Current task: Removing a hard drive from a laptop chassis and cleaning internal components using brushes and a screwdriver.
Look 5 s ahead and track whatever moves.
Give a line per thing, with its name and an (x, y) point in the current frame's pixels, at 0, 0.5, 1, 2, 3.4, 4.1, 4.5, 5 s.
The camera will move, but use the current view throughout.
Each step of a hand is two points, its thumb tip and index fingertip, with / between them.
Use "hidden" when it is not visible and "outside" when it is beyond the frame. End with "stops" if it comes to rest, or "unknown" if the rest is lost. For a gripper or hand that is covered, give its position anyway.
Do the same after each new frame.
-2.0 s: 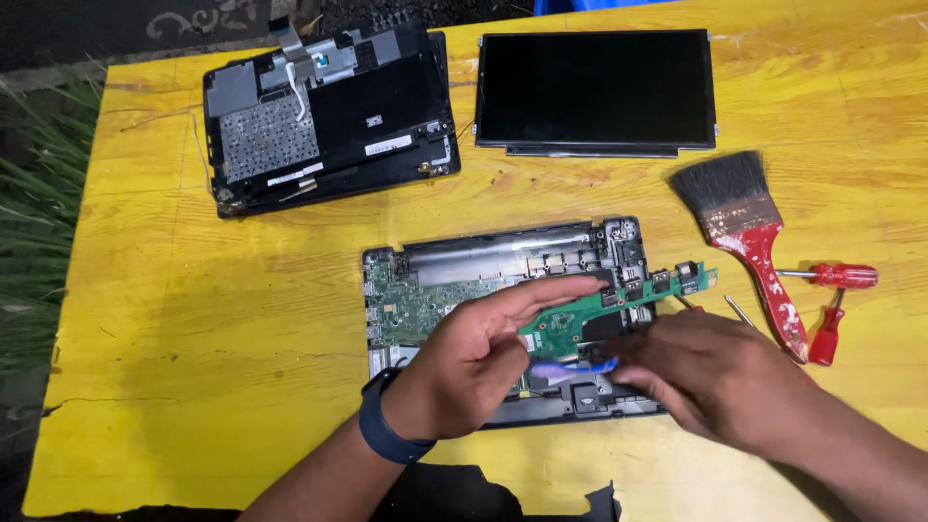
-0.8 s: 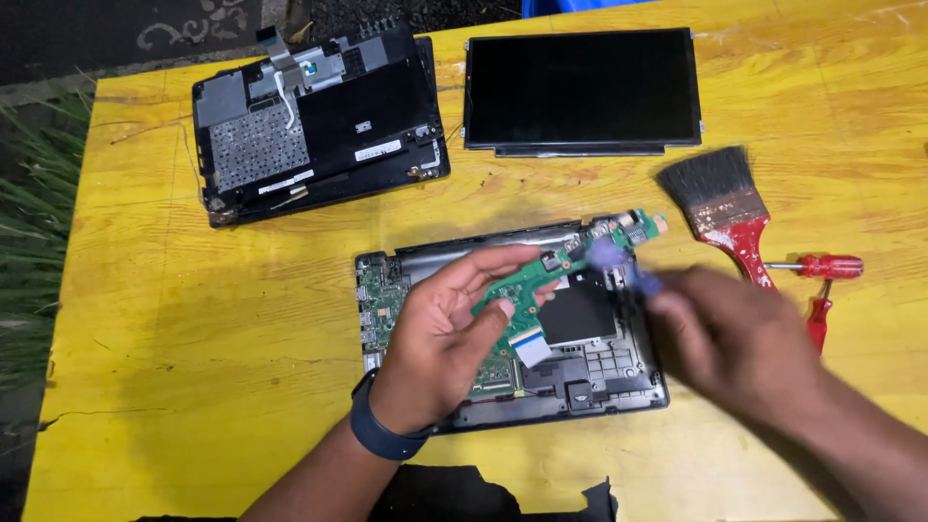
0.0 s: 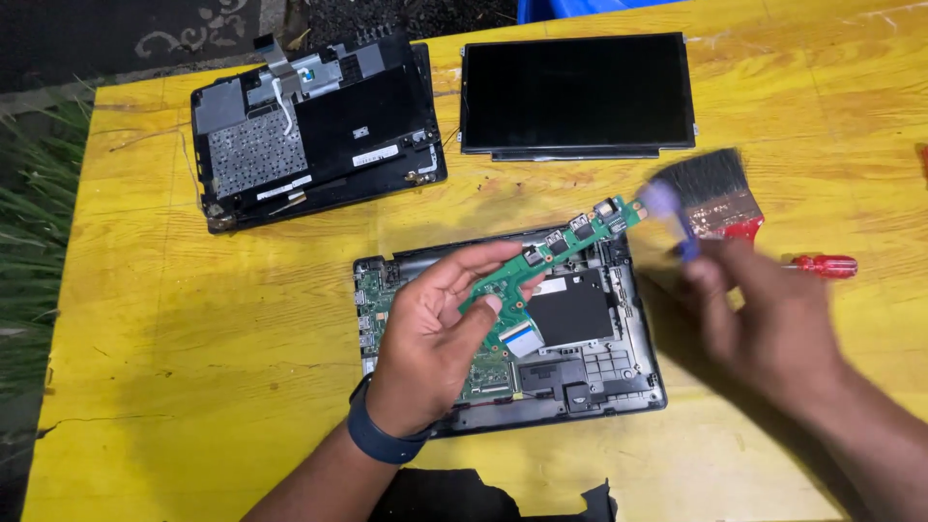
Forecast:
green port circuit board with ribbon cable: (539, 261) (614, 332) (600, 294) (512, 236) (549, 262) (553, 268) (558, 271) (561, 272)
blue toothbrush: (687, 244) (737, 225) (794, 231) (621, 298) (640, 293) (649, 288) (626, 309) (622, 316)
left hand: (498, 296)/(516, 250) (596, 384)/(614, 363) (530, 314)/(507, 229) (463, 280)/(471, 244) (493, 310)/(513, 311) (502, 313)/(520, 279) (504, 316)/(526, 288) (506, 319)/(524, 286)
right hand: (694, 274)/(690, 267) (692, 297)/(667, 294) (703, 269)/(695, 259) (639, 316)/(607, 297) (661, 316)/(637, 308) (663, 311)/(636, 301) (643, 333)/(621, 331) (644, 336)/(616, 317)

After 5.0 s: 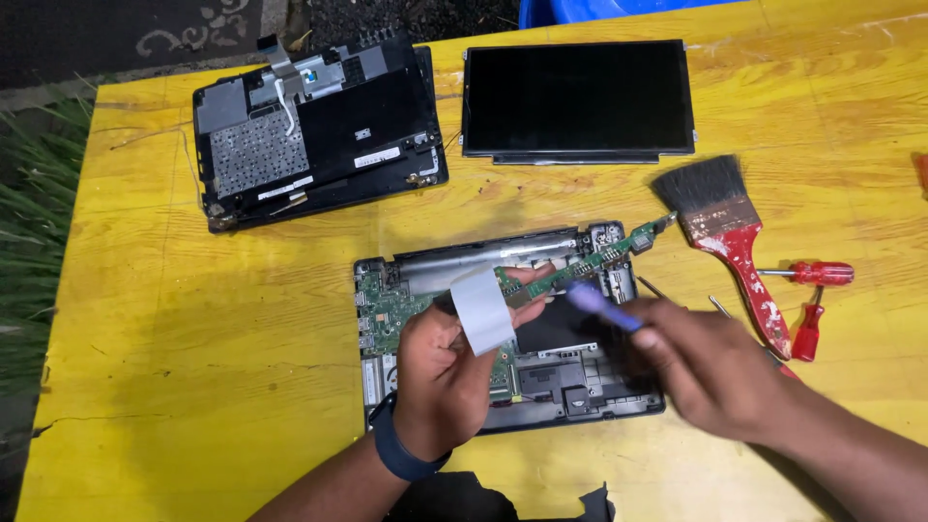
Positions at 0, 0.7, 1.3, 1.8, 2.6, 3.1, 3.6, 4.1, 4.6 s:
green port circuit board with ribbon cable: (566, 274) (570, 278) (584, 278) (597, 276) (586, 273) (574, 265) (562, 257) stops
blue toothbrush: (624, 319) (619, 321) (605, 332) (617, 316) (609, 322) (629, 300) (643, 285) (632, 290) (631, 288)
left hand: (511, 320)/(529, 288) (515, 321)/(536, 283) (515, 314)/(542, 286) (531, 329)/(502, 364) (520, 320)/(557, 301) (512, 313)/(544, 306) (502, 307)/(534, 291) (508, 306)/(533, 284) (507, 302)/(534, 270)
right hand: (646, 340)/(618, 320) (637, 340)/(613, 332) (622, 351)/(607, 341) (633, 340)/(614, 319) (629, 344)/(615, 334) (643, 323)/(628, 303) (661, 308)/(644, 294) (653, 310)/(632, 307) (647, 314)/(630, 292)

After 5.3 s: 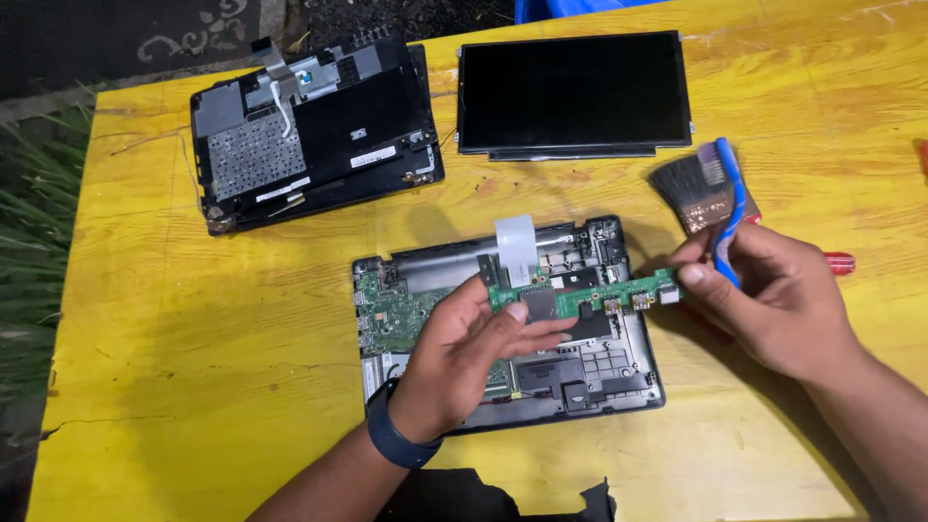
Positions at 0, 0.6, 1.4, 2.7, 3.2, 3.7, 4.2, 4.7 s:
green port circuit board with ribbon cable: (583, 296) (589, 284) (592, 282) (587, 267) (580, 251) (571, 235) (583, 239) (583, 240)
blue toothbrush: (734, 218) (759, 190) (768, 187) (777, 203) (801, 207) (799, 202) (817, 206) (821, 208)
left hand: (521, 306)/(520, 321) (498, 290)/(499, 283) (496, 289)/(500, 277) (482, 284)/(487, 262) (466, 287)/(490, 265) (493, 298)/(492, 272) (502, 300)/(495, 276) (503, 298)/(495, 277)
right hand: (685, 276)/(677, 265) (698, 251)/(698, 235) (698, 250)/(697, 238) (701, 255)/(702, 249) (698, 259)/(705, 245) (707, 254)/(703, 239) (710, 252)/(719, 240) (711, 254)/(723, 242)

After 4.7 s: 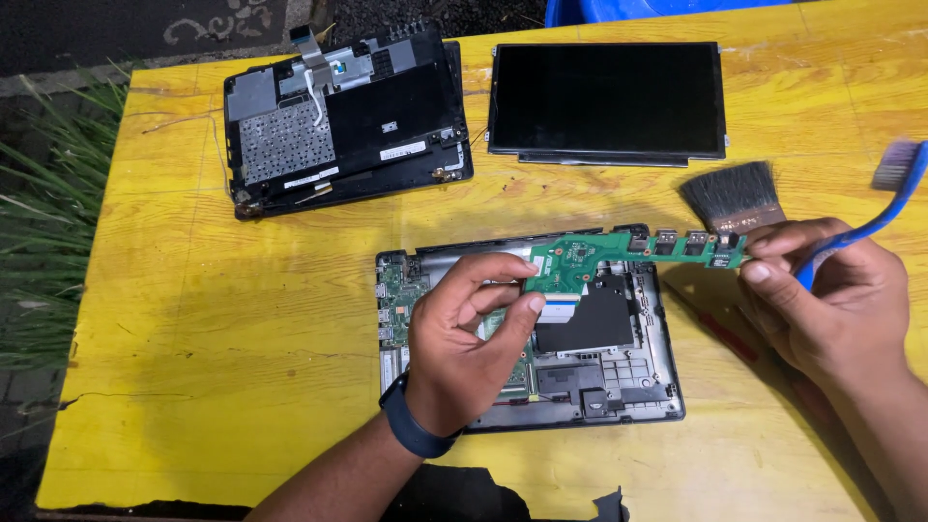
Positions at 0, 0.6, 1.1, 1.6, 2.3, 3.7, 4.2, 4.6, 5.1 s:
green port circuit board with ribbon cable: (619, 246) (616, 248) (609, 269) (612, 281) (585, 251) (528, 216) (528, 213) (533, 216) (536, 220)
blue toothbrush: (867, 229) (868, 233) (863, 231) (879, 236) (687, 272) (784, 211) (727, 307) (735, 358) (726, 343)
left hand: (538, 300)/(532, 278) (542, 304)/(526, 267) (544, 304)/(547, 252) (557, 311)/(564, 274) (537, 295)/(541, 263) (485, 266)/(471, 237) (492, 257)/(485, 229) (494, 259)/(488, 233) (497, 262)/(493, 235)
right hand: (747, 269)/(760, 258) (745, 271)/(757, 260) (740, 277)/(751, 260) (746, 276)/(759, 260) (692, 303)/(675, 267) (797, 243)/(778, 187) (761, 328)/(733, 311) (770, 370)/(735, 353) (763, 358)/(717, 326)

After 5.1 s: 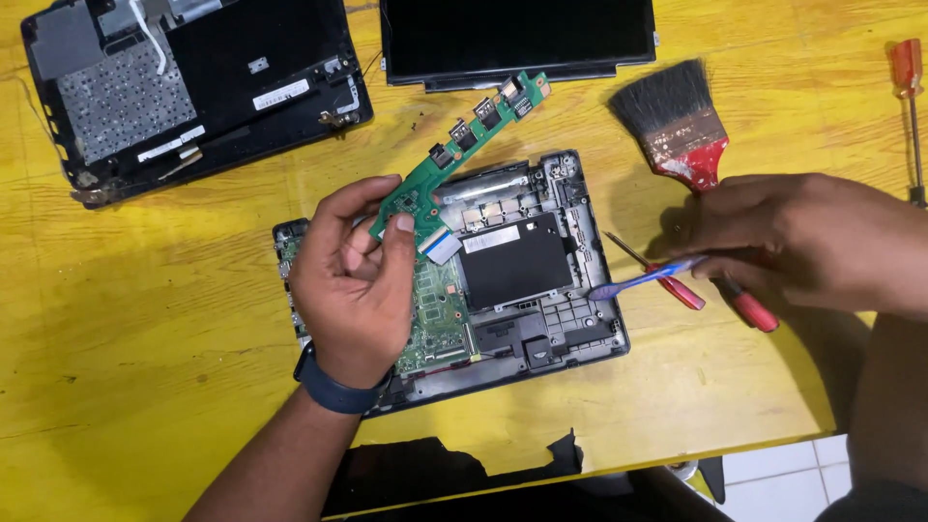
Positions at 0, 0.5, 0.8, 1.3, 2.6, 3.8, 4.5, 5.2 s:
blue toothbrush: (667, 270) (672, 293) (665, 297) (668, 353) (654, 219) (625, 149) (654, 132) (624, 194)
right hand: (704, 281)/(657, 253) (733, 303)/(670, 286) (732, 309)/(686, 302) (709, 354)/(660, 355) (703, 237)/(667, 220) (649, 175)/(644, 134) (683, 155)/(679, 116) (666, 216)/(641, 188)

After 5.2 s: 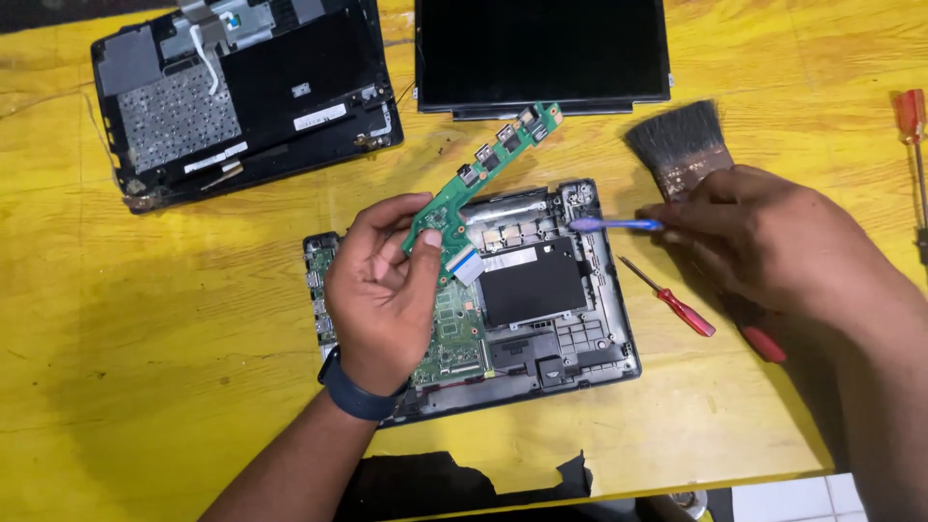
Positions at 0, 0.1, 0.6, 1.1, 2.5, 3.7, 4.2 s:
green port circuit board with ribbon cable: (470, 181) (469, 178) (468, 178) (459, 180) (265, 167) (265, 178) (265, 178)
blue toothbrush: (641, 223) (685, 176) (663, 206) (683, 159) (667, 155) (663, 161) (667, 219)
left hand: (433, 237)/(422, 206) (432, 233)/(420, 203) (433, 234)/(422, 203) (402, 213)/(391, 180) (224, 183)/(212, 136) (266, 308)/(275, 280) (312, 326)/(311, 288)
right hand: (681, 246)/(657, 218) (721, 203)/(702, 168) (688, 225)/(671, 199) (707, 178)/(703, 147) (681, 177)/(679, 138) (675, 179)/(699, 165) (679, 247)/(698, 236)

